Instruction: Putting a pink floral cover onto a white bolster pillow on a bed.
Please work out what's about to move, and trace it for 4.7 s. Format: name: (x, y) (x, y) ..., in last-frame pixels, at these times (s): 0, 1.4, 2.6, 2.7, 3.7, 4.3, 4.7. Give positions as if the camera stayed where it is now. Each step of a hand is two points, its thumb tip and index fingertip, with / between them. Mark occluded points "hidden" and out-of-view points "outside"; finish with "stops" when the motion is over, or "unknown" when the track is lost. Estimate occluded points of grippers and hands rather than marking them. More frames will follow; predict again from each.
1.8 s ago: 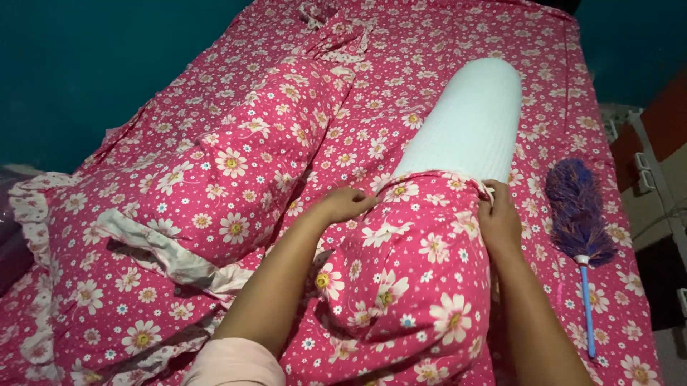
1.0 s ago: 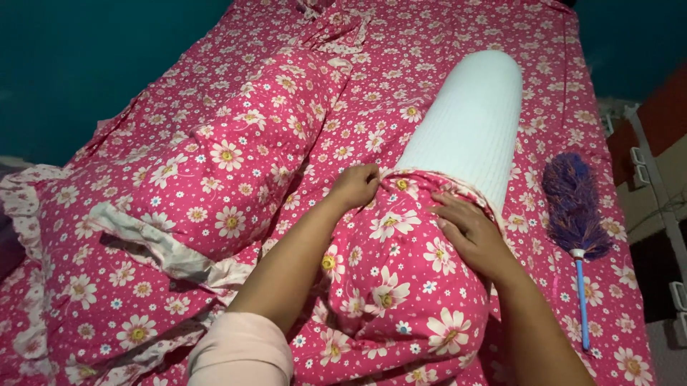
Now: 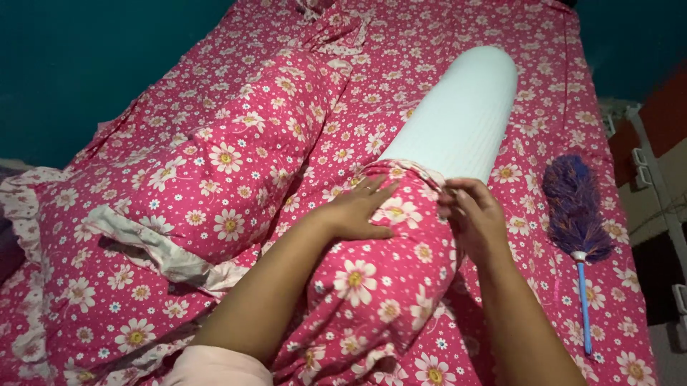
white bolster pillow: (456, 118) (467, 115) (487, 117) (489, 118) (506, 112) (500, 113) (490, 114)
pink floral bolster cover: (378, 263) (364, 252) (397, 260) (398, 261) (432, 263) (422, 265) (408, 265)
left hand: (394, 240)/(399, 180) (383, 212)/(371, 158) (414, 197)/(398, 158) (404, 193)/(391, 166) (441, 192)/(422, 153) (408, 210)/(389, 199) (363, 206)/(359, 206)
right hand: (459, 192)/(452, 184) (446, 204)/(456, 187) (475, 180)/(483, 179) (476, 190)/(486, 186) (473, 162)/(481, 156) (470, 171)/(477, 164) (442, 227)/(425, 206)

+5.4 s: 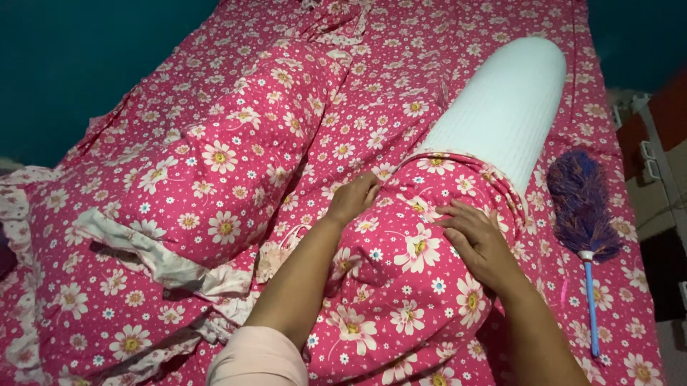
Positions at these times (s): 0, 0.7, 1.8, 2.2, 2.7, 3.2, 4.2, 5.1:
white bolster pillow: (502, 109) (502, 107) (489, 107) (480, 109) (480, 113) (478, 108) (471, 120) (478, 105)
pink floral bolster cover: (416, 263) (410, 260) (388, 236) (395, 253) (388, 256) (393, 253) (354, 236) (377, 233)
left hand: (377, 187)/(374, 181) (452, 259)/(443, 183) (391, 182)/(377, 160) (365, 193)/(361, 187) (370, 166)/(366, 168) (410, 187)/(398, 159) (330, 191)/(334, 168) (359, 173)/(353, 156)
right hand: (449, 232)/(438, 226) (449, 198)/(438, 182) (444, 223)/(437, 218) (486, 204)/(478, 189) (460, 185)/(467, 166) (462, 164)/(464, 162) (421, 220)/(431, 208) (470, 189)/(476, 181)

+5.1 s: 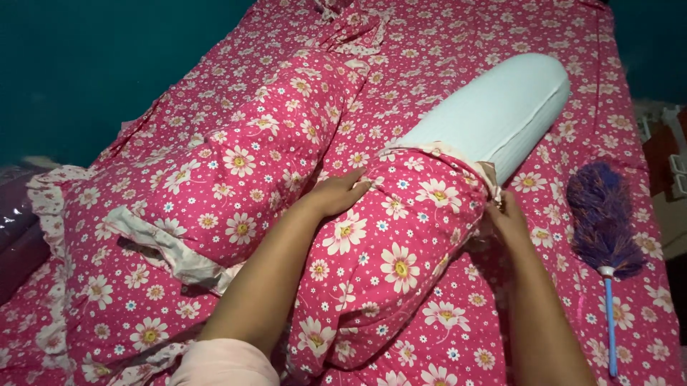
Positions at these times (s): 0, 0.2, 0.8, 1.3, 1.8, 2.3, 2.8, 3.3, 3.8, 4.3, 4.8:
white bolster pillow: (494, 116) (489, 116) (497, 119) (505, 114) (522, 121) (534, 128) (533, 132) (546, 123) (557, 119) (554, 114) (501, 117)
pink floral bolster cover: (389, 247) (392, 248) (397, 252) (404, 253) (414, 273) (446, 284) (450, 285) (465, 283) (469, 278) (458, 277) (433, 277)
left hand: (369, 186)/(363, 168) (372, 185)/(364, 168) (393, 187)/(379, 165) (363, 195)/(360, 200) (389, 201)/(390, 191) (441, 186)/(441, 182) (412, 222)/(419, 225) (426, 188)/(427, 185) (430, 192)/(428, 189) (405, 186)/(410, 184) (378, 207)/(382, 204)
right hand: (486, 202)/(493, 193) (474, 226)/(485, 197) (481, 211)/(487, 207) (504, 221)/(511, 218) (461, 214)/(457, 201) (507, 251)/(503, 249) (514, 240)/(515, 241) (540, 257)/(534, 230) (537, 224)/(548, 210) (538, 242)/(546, 222) (497, 242)/(494, 223)

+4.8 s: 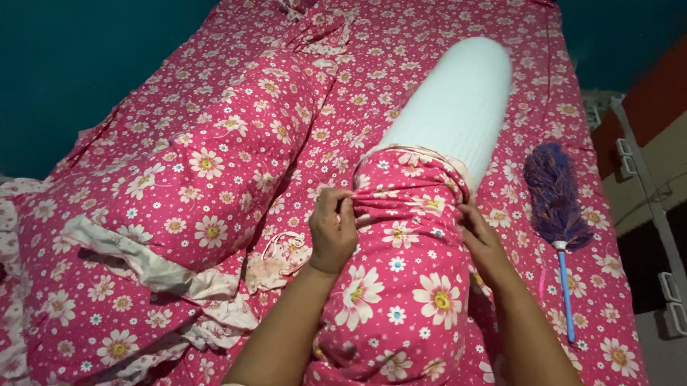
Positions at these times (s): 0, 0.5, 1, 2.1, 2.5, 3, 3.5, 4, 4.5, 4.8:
pink floral bolster cover: (403, 263) (409, 272) (412, 264) (424, 259) (424, 264) (423, 268) (426, 266) (422, 266) (412, 267) (415, 263)
left hand: (345, 199)/(349, 195) (382, 183)/(387, 171) (389, 149)/(386, 147) (365, 220)/(368, 212) (368, 210)/(366, 206) (374, 207)/(372, 211) (363, 230)/(365, 230) (359, 208)/(359, 203) (367, 205)/(364, 202) (358, 210)/(357, 208)
right hand: (460, 226)/(456, 209) (482, 219)/(488, 197) (455, 215)/(461, 194) (465, 173)/(470, 163) (416, 220)/(407, 207) (421, 218)/(413, 201) (425, 214)/(418, 199) (420, 220)/(420, 209) (450, 199)/(441, 189) (505, 224)/(513, 211)

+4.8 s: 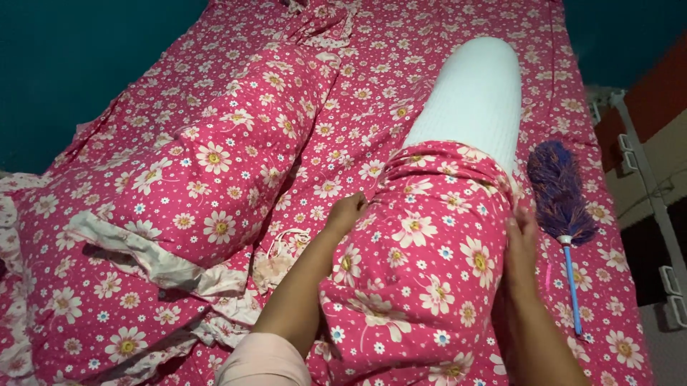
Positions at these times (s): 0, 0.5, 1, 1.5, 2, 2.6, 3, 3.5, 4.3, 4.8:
white bolster pillow: (474, 99) (466, 98) (457, 104) (455, 97) (462, 92) (461, 95) (463, 92) (465, 94) (464, 95) (472, 93)
pink floral bolster cover: (421, 257) (441, 258) (412, 265) (408, 258) (416, 256) (411, 254) (413, 253) (421, 251) stops
left hand: (363, 204)/(362, 202) (392, 198)/(393, 196) (351, 188)/(361, 190) (416, 212)/(415, 166) (384, 186)/(382, 180) (386, 153)/(385, 153) (389, 165)/(389, 161) (388, 193)/(379, 192) (378, 198)/(374, 194) (384, 183)/(382, 179)
right hand: (513, 218)/(520, 206) (523, 210)/(522, 190) (465, 210)/(469, 181) (471, 170)/(475, 161) (475, 160)/(478, 154) (440, 204)/(447, 175) (457, 189)/(456, 182) (465, 163)/(470, 160) (454, 203)/(459, 181) (468, 207)/(466, 187)

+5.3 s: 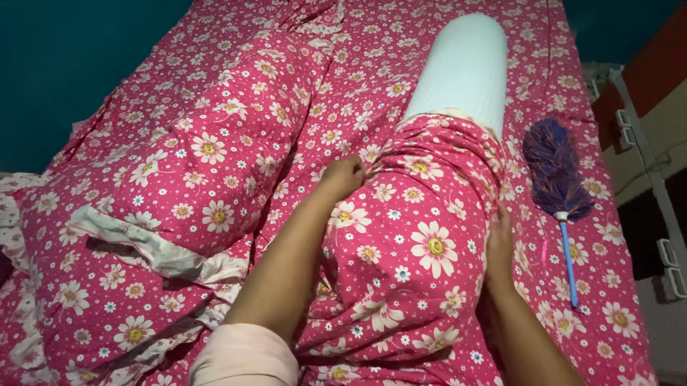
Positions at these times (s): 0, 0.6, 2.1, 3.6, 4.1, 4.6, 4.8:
white bolster pillow: (464, 70) (464, 80) (457, 74) (467, 77) (479, 78) stops
pink floral bolster cover: (410, 231) (377, 218) (363, 212) (379, 228) (396, 231) (395, 233) (399, 240)
left hand: (367, 173)/(362, 170) (392, 213)/(375, 151) (377, 202)/(358, 143) (373, 175)/(367, 151) (363, 183)/(357, 182) (365, 180)/(364, 174) (383, 171)/(382, 162)
right hand: (496, 214)/(496, 200) (444, 181)/(441, 163) (412, 187)/(418, 171) (421, 174)/(421, 162) (462, 159)/(467, 155) (412, 184)/(409, 176) (419, 205)/(417, 198)

